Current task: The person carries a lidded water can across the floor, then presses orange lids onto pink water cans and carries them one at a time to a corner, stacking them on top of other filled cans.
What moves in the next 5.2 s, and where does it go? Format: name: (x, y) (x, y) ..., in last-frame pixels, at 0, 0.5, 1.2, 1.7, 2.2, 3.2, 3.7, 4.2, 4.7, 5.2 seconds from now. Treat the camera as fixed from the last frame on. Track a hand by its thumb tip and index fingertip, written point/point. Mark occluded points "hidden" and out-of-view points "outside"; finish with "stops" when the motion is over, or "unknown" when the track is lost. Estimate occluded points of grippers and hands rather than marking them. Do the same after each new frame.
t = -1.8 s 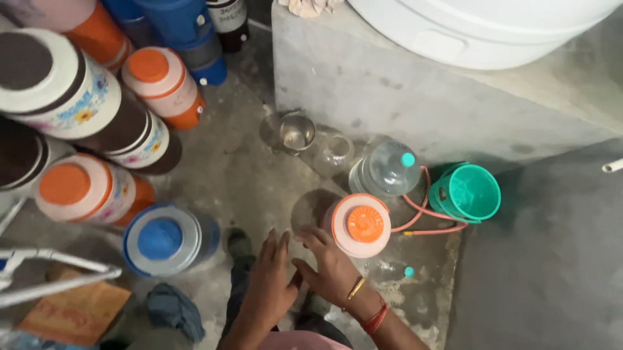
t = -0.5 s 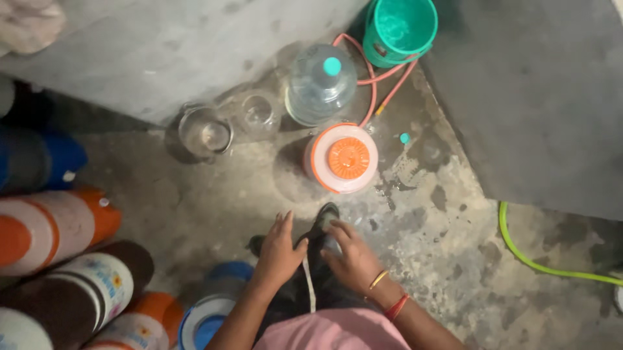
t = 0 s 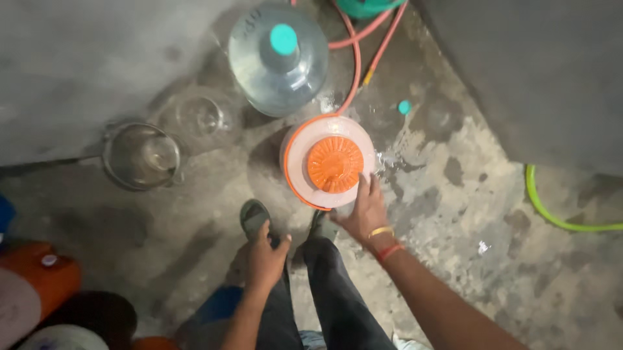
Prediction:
pink water can with orange lid: (329, 161) (328, 164) (330, 163) (334, 165) (332, 166) (334, 165) (334, 165) (342, 173) (363, 180) (398, 196)
left hand: (290, 240)/(267, 224) (300, 183)/(289, 176) (312, 186)/(280, 178) (316, 182)/(297, 173) (318, 198)/(296, 181) (305, 192)/(310, 191) (294, 196)/(299, 195) (292, 199)/(295, 198) (296, 198)/(301, 197) (301, 204)/(305, 201)
right hand: (331, 216)/(365, 171) (329, 198)/(352, 160) (328, 199)/(348, 162) (328, 201)/(347, 164) (336, 197)/(349, 165) (369, 156)/(346, 181) (330, 184)/(354, 182) (340, 192)/(361, 185) (358, 199)/(386, 193) (374, 214)/(398, 209)

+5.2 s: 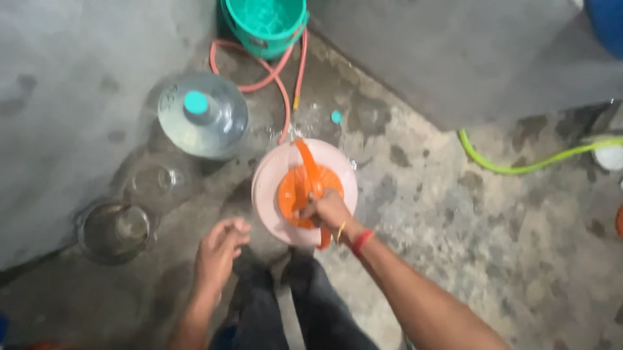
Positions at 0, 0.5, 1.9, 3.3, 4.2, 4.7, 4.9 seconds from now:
pink water can with orange lid: (305, 192) (326, 219) (172, 334) outside outside outside outside
left hand: (237, 224)/(244, 221) (226, 230)/(230, 222) outside outside outside outside outside
right hand: (301, 213)/(317, 203) (312, 233)/(342, 222) (167, 324)/(176, 303) outside outside outside outside

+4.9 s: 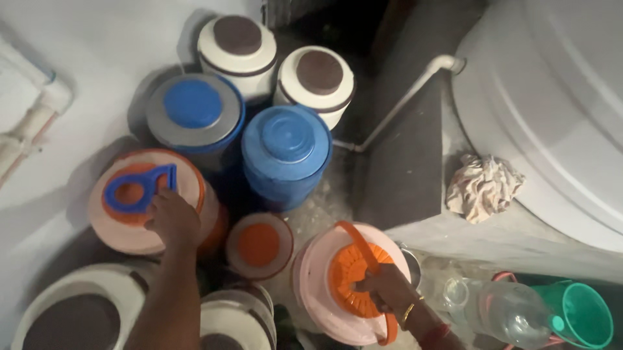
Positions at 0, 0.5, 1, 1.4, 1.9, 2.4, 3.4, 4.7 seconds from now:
pink water can with orange lid: (350, 282) (347, 281) (335, 273) (356, 265) (352, 261) (301, 258) (132, 183) (105, 153)
blue plastic bottle handle: (139, 189) (142, 192) (142, 263) outside outside outside outside outside
left hand: (184, 205)/(167, 193) (162, 200)/(148, 207) (153, 285)/(141, 281) outside outside outside (64, 263)/(81, 280) outside
right hand: (356, 286)/(373, 285) (350, 282)/(369, 279) (341, 267)/(351, 260) (351, 259)/(354, 250) (346, 240)/(329, 227) (297, 208)/(311, 199) outside outside

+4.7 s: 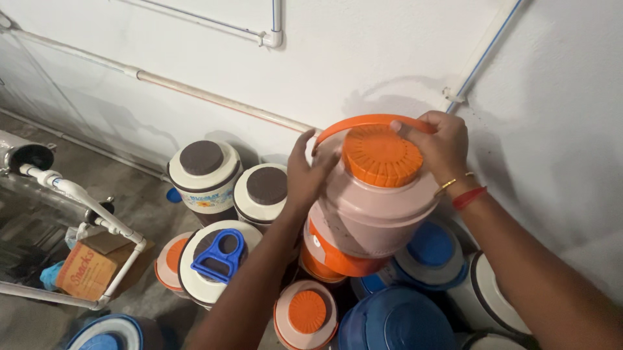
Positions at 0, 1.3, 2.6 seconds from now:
pink water can with orange lid: (370, 199) (358, 183) (353, 186)
left hand: (337, 153)/(313, 131) (321, 241)/(306, 214) (264, 284)/(245, 264)
right hand: (397, 124)/(415, 135) (380, 173)/(390, 154) (359, 216)/(365, 186)

